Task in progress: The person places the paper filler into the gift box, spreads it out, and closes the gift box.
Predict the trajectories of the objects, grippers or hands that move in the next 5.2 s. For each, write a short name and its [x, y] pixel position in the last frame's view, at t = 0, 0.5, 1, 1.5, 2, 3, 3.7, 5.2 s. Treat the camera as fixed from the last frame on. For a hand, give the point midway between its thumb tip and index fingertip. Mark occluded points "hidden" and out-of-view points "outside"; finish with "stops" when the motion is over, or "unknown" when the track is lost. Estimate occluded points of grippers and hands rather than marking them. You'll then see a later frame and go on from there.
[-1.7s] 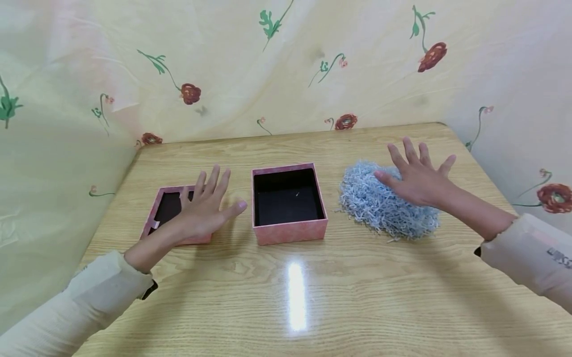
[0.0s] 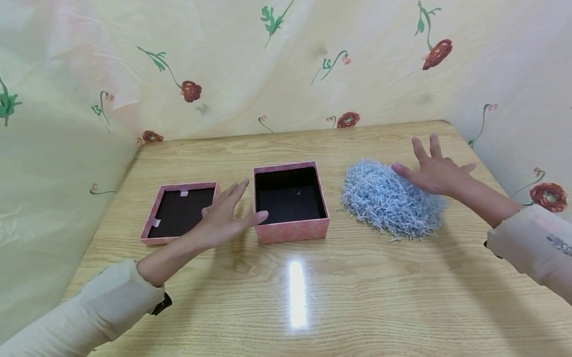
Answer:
light blue shredded paper filler: [391, 200] [391, 200] [391, 200] [391, 200] [391, 200] [390, 201] [389, 202] [407, 165]
left hand: [266, 194] [270, 196] [276, 199] stops
right hand: [416, 150] [416, 152] [410, 154] [405, 154] [401, 163] [393, 188] [397, 184] [421, 147]

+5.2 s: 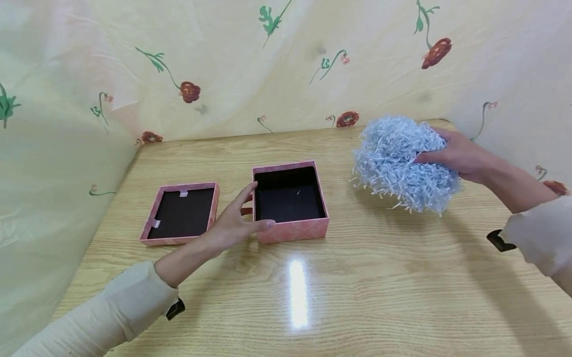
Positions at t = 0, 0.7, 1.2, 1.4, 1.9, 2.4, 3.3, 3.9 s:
light blue shredded paper filler: [406, 165] [406, 152] [402, 139] [401, 133] [391, 131] [369, 139] [335, 156] [315, 161]
right hand: [420, 146] [422, 132] [419, 121] [420, 116] [406, 112] [385, 119] [347, 134] [325, 139]

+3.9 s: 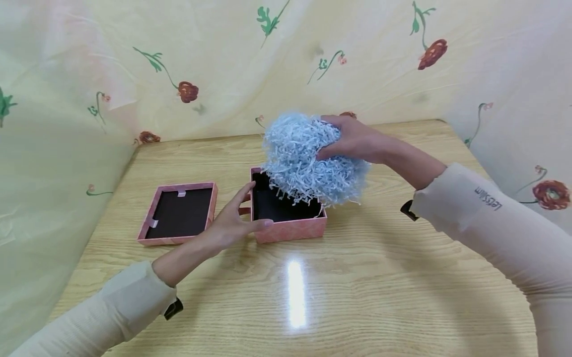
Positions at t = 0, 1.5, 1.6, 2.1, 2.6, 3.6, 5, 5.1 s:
light blue shredded paper filler: [313, 161] [282, 186] [282, 187] [282, 187] [280, 186] [284, 190] [279, 196] [280, 197]
right hand: [322, 139] [282, 184] [281, 188] [280, 191] [275, 177] [275, 200] [276, 192] [275, 194]

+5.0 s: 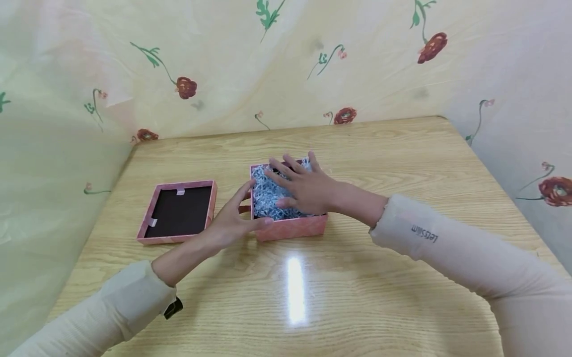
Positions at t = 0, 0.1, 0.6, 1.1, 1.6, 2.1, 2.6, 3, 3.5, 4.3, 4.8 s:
right hand: [278, 188] [276, 190] [270, 199] [273, 203] [282, 185] [273, 200] [272, 203] [278, 178] unknown

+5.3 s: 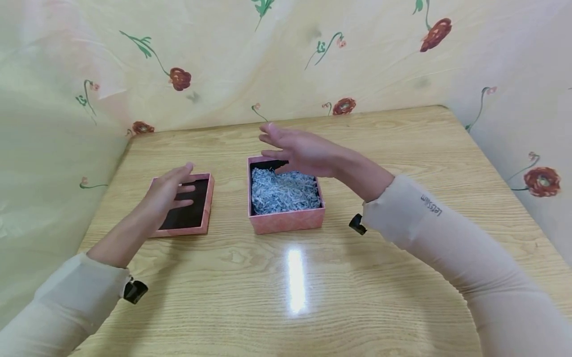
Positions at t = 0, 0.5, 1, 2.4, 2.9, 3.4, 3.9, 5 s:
pink box lid with black lining: [177, 205] [177, 205] [177, 205] [175, 203] [176, 203] [175, 204] [175, 205] [170, 195]
left hand: [200, 164] [173, 163] [151, 171] [157, 179] [159, 182] [159, 187] [160, 187] [151, 176]
right hand: [272, 128] [251, 139] [232, 155] [213, 192] [210, 202] [199, 206] [199, 204] [189, 196]

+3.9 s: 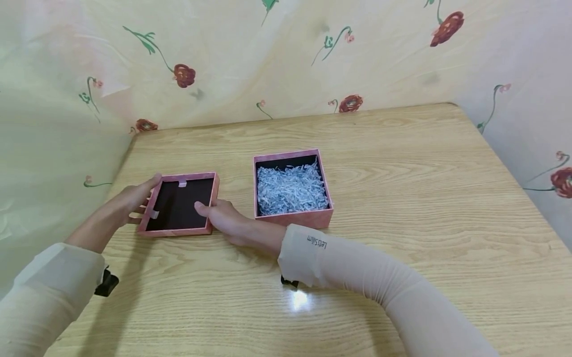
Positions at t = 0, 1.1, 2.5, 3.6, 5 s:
pink box lid with black lining: [180, 204] [174, 195] [188, 174] [239, 156] [289, 151]
left hand: [164, 186] [155, 175] [172, 153] [215, 139] [268, 141]
right hand: [204, 204] [194, 195] [220, 181] [279, 159] [339, 151]

